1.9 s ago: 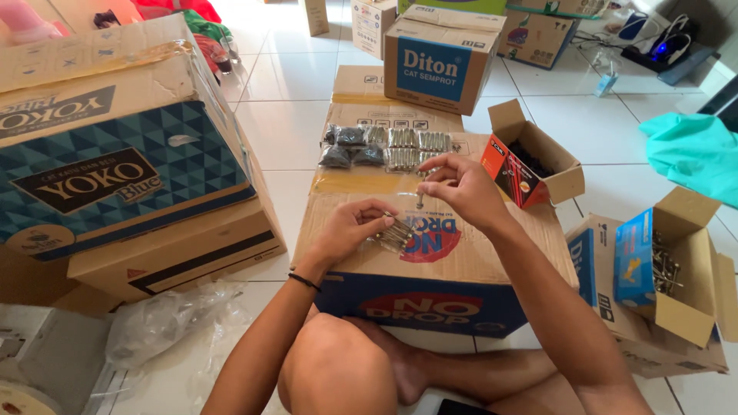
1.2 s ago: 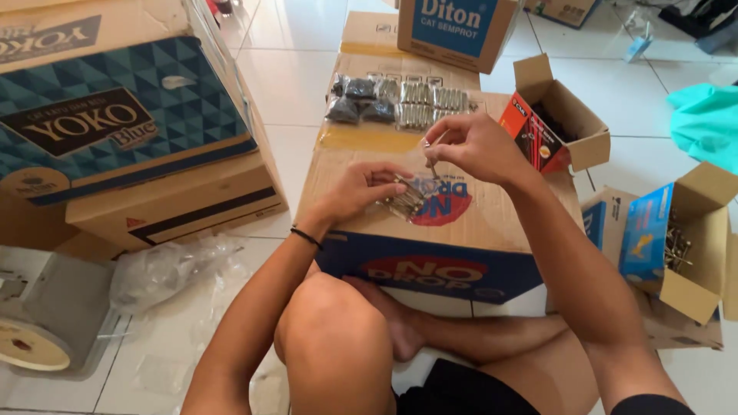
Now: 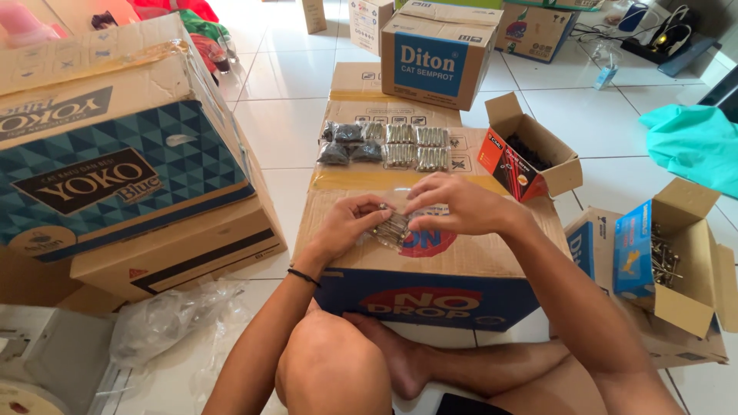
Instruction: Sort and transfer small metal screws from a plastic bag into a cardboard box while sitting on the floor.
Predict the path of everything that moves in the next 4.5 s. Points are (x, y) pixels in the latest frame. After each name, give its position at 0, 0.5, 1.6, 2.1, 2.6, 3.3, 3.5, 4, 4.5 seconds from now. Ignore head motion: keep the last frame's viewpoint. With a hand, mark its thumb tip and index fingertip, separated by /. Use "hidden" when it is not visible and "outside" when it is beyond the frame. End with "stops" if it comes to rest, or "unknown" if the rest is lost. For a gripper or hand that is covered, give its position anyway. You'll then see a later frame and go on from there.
right hand: (411, 224)/(406, 215) (409, 204)/(411, 210) (407, 220)/(402, 219) stops

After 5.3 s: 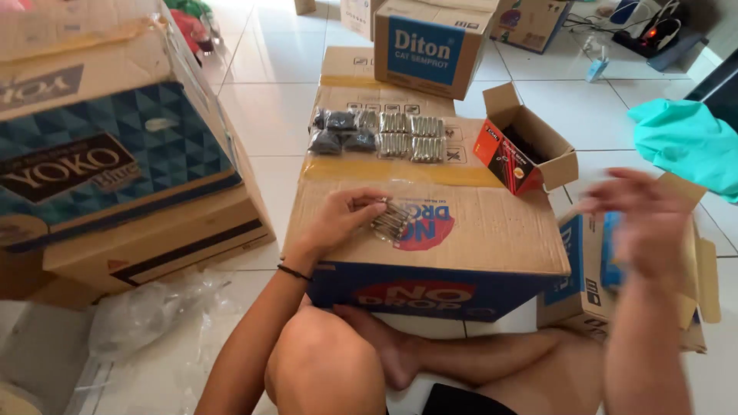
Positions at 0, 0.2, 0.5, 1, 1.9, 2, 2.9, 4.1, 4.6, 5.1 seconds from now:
long metal screw: hidden hidden hidden hidden hidden hidden hidden (675, 229) (704, 217) (466, 211)
right hand: (623, 201)/(611, 175) (659, 208)/(656, 211) (662, 227)/(653, 226) (635, 240)/(638, 231) (626, 240)/(639, 229) (623, 239)/(637, 230) (650, 231)/(646, 237) (668, 223)/(666, 215) (700, 209)/(701, 204) (468, 208)/(472, 194)

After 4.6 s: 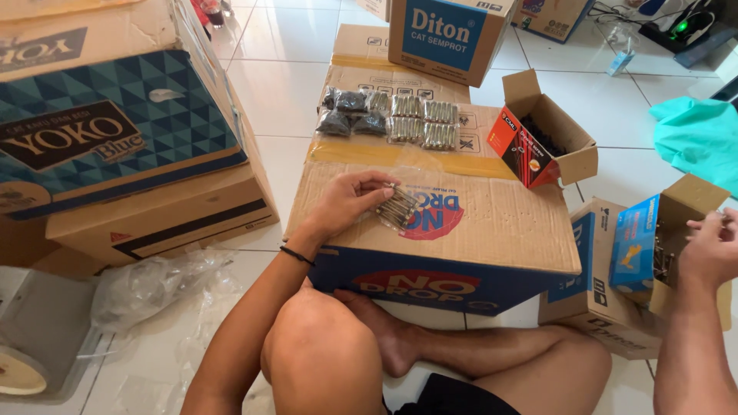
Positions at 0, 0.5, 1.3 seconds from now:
long metal screw: (724, 220) (476, 197) (467, 163)
right hand: (721, 212)/(723, 206) (478, 194)/(484, 180) (468, 163)/(467, 141)

